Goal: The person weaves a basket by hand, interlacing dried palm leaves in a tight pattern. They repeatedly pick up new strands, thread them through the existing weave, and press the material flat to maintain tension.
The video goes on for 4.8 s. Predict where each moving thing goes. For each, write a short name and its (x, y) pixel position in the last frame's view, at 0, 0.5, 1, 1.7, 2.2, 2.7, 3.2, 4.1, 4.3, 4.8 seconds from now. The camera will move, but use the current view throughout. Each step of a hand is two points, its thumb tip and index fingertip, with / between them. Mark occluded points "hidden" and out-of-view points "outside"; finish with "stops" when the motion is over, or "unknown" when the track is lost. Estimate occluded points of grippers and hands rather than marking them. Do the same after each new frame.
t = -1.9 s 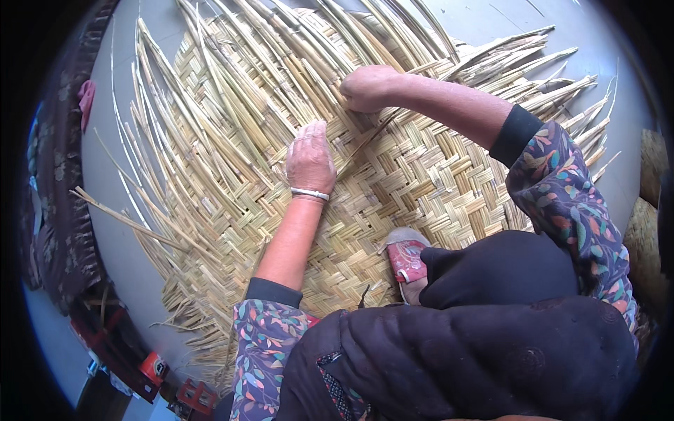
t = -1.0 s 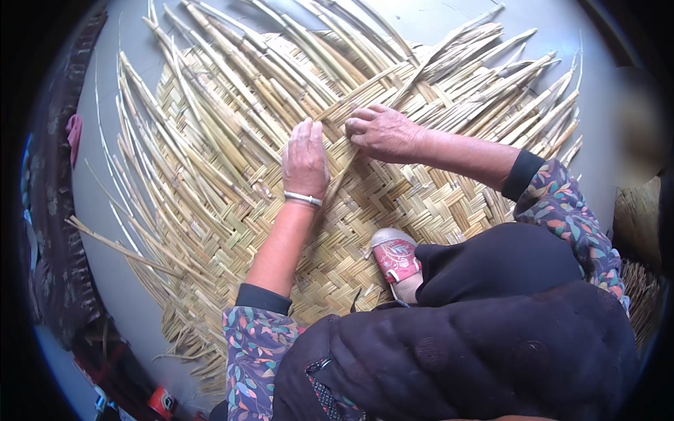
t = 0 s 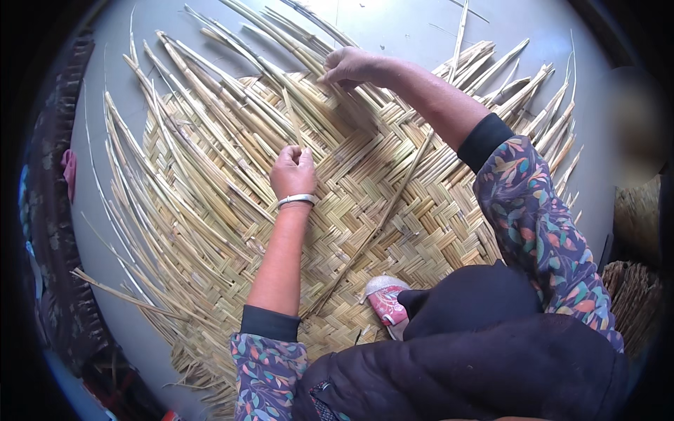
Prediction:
long loose dried palm strand: (400, 192) (400, 192) (400, 192) (400, 192) (400, 192) (400, 192) (400, 192) (325, 251) (353, 253) (364, 252)
short dried palm strip: (292, 118) (291, 119) (289, 119) (323, 138) (337, 143) (337, 143) hidden hidden hidden hidden
bunch of curved palm strand ends: (305, 53) (296, 61) (298, 67) (306, 70) (321, 71) (333, 72) (335, 101) hidden hidden hidden
left hand: (307, 148)/(302, 153) (306, 150)/(302, 153) (304, 149)/(300, 153) (317, 154)/(314, 148) (337, 179)/(317, 156) (344, 181)/(321, 154) (338, 183)/(318, 155) (227, 340)/(218, 329) (227, 367)/(221, 360) (277, 366)/(274, 364)
right hand: (318, 84)/(324, 81) (312, 97)/(322, 96) (311, 97)/(311, 90) (334, 100)/(335, 95) (365, 107)/(354, 105) (371, 112)/(368, 111) (372, 114)/(374, 108) (343, 256)/(342, 250) (372, 246)/(373, 241) (365, 240)/(355, 229)

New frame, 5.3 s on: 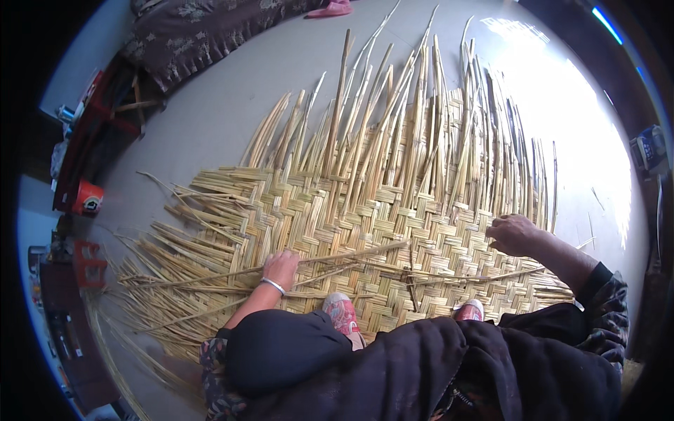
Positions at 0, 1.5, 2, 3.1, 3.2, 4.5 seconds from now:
split dried palm strand with thin tip: (307, 114) (330, 87) (333, 40) (457, 64) (457, 65) (479, 78)
left hand: (293, 270)/(293, 263) (327, 100)/(328, 102) (330, 49)/(331, 53) (418, 81)/(425, 89) (418, 81)/(426, 90) (447, 90)/(445, 89)
right hand: (489, 245)/(491, 237) (416, 221)/(415, 207) (415, 209)/(417, 200) (444, 68)/(436, 72) (444, 68)/(436, 72) (462, 82)/(454, 81)

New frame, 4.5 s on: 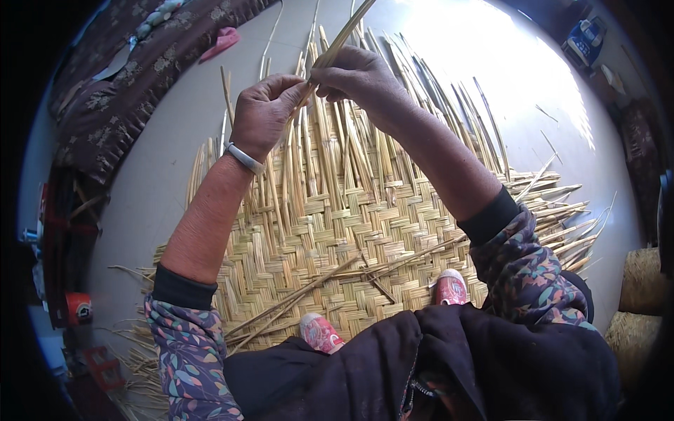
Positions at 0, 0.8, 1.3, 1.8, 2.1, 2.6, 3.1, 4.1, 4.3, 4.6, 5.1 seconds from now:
split dried palm strand with thin tip: (329, 57) (338, 56) (350, 55) (319, 59) (292, 83) (318, 96) (429, 92) (537, 169) stops
left hand: (307, 86)/(309, 85) (312, 89)/(314, 92) (316, 105)/(319, 113) (282, 90)/(287, 97) (234, 75)/(239, 68) (315, 106)/(319, 116) (385, 133)/(380, 144) (467, 150)/(459, 150) (465, 141)/(452, 141) (461, 137)/(454, 139) (457, 129)/(452, 132)
right hand: (316, 71)/(312, 73) (320, 77)/(322, 75) (332, 67)/(331, 68) (303, 79)/(301, 77) (309, 48)/(300, 56) (321, 75)/(322, 77) (460, 63)/(458, 63) (514, 161)/(509, 159) stops

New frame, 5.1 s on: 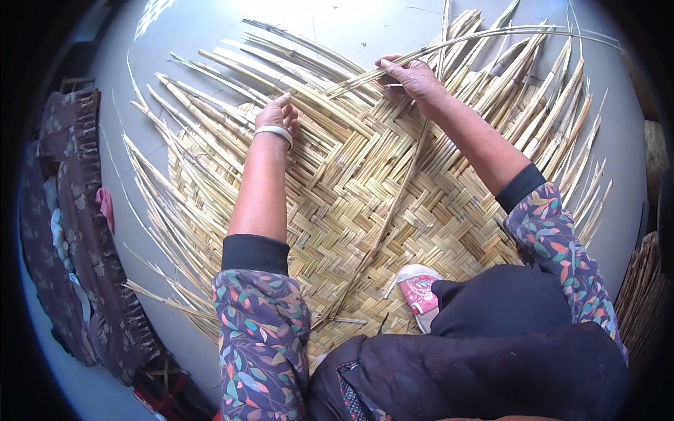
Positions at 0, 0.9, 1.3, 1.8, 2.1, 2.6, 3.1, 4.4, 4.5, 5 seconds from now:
split dried palm strand with thin tip: (430, 48) (414, 51) (391, 51) (370, 58) (407, 70) (399, 65) (391, 61) (370, 44) (372, 43) (383, 46)
bunch of curved palm strand ends: (311, 55) (311, 55) (311, 55) (311, 55) (311, 55) (311, 55) (311, 55) (329, 49) (328, 52) (335, 60)
bunch of thick palm strand ends: (253, 82) (252, 74) (251, 85) (261, 93) (261, 89) (276, 95) stops
left hand: (289, 93)/(288, 100) (319, 102)/(309, 100) (320, 124)/(315, 123) (332, 145)/(330, 145) (337, 145)/(334, 145) (349, 140)/(341, 134) (373, 103)/(365, 105) (353, 106)/(354, 105) (354, 106)/(355, 103) (359, 98)/(354, 96)
right hand: (383, 64)/(378, 65) (370, 65)/(362, 69) (351, 80)/(347, 83) (349, 97)/(350, 98) (364, 106)/(365, 105) (371, 97)/(373, 100) (385, 73)/(384, 72) (349, 73)/(353, 78) (350, 69)/(354, 72) (378, 72)/(377, 74)

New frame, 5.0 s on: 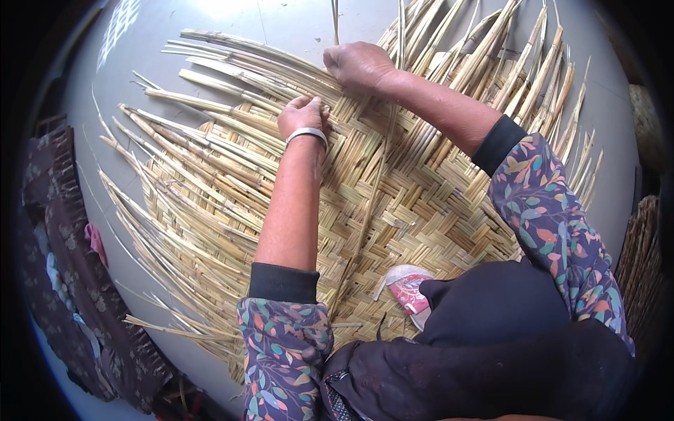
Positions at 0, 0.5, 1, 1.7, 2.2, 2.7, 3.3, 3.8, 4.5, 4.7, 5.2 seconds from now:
long loose dried palm strand: (377, 187) (377, 187) (374, 169) (352, 211) (333, 192) (330, 170) (189, 169) (167, 251) (305, 216) (317, 219) (325, 223)
split dried palm strand with thin tip: (337, 38) (358, 45) hidden hidden hidden hidden hidden hidden hidden hidden hidden
left hand: (319, 98)/(314, 97) (330, 127)/(326, 112) (352, 205)/(339, 193) (329, 284)/(324, 279) (307, 300)/(293, 293) (316, 309)/(323, 306) (311, 304)/(292, 286) (184, 349)/(159, 356) (294, 282)/(299, 280) (309, 284)/(316, 283) (318, 290)/(319, 289)
right hand: (336, 66)/(335, 69) (346, 71)/(348, 74) (371, 135)/(378, 141) (343, 204)/(352, 210) (333, 183)/(325, 181) (327, 136)/(321, 137) (101, 172)/(116, 169) (159, 282)/(164, 256) (293, 250)/(299, 248) (304, 239)/(306, 238) (308, 239)/(310, 239)

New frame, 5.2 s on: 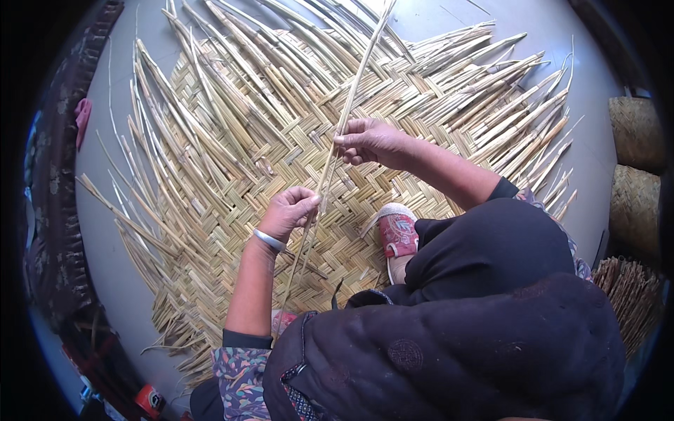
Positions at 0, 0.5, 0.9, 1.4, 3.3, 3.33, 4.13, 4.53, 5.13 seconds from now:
long loose dried palm strand: (333, 156) (333, 149) (335, 147) (339, 154) (311, 70) (309, 68) (327, 66) (308, 71) (295, 84)
bunch of straight palm strand ends: (258, 68) (258, 68) (258, 68) (258, 68) (258, 68) (258, 68) (255, 56) (241, 47) (256, 45)
left hand: (316, 198)/(315, 200) (319, 191)/(314, 192) (320, 184)/(319, 189) (329, 186)/(325, 189) (267, 98)/(263, 91) (267, 99)/(263, 93) (241, 80)/(266, 80) (262, 72)/(271, 75) (254, 91)/(256, 86)
right hand: (336, 136)/(334, 140) (335, 133)/(339, 139) (334, 138)/(335, 143) (334, 140)/(336, 146) (322, 79)/(323, 82) (322, 78)/(321, 82) (327, 68)/(331, 64) (316, 76)/(318, 82) (311, 85)/(319, 90)

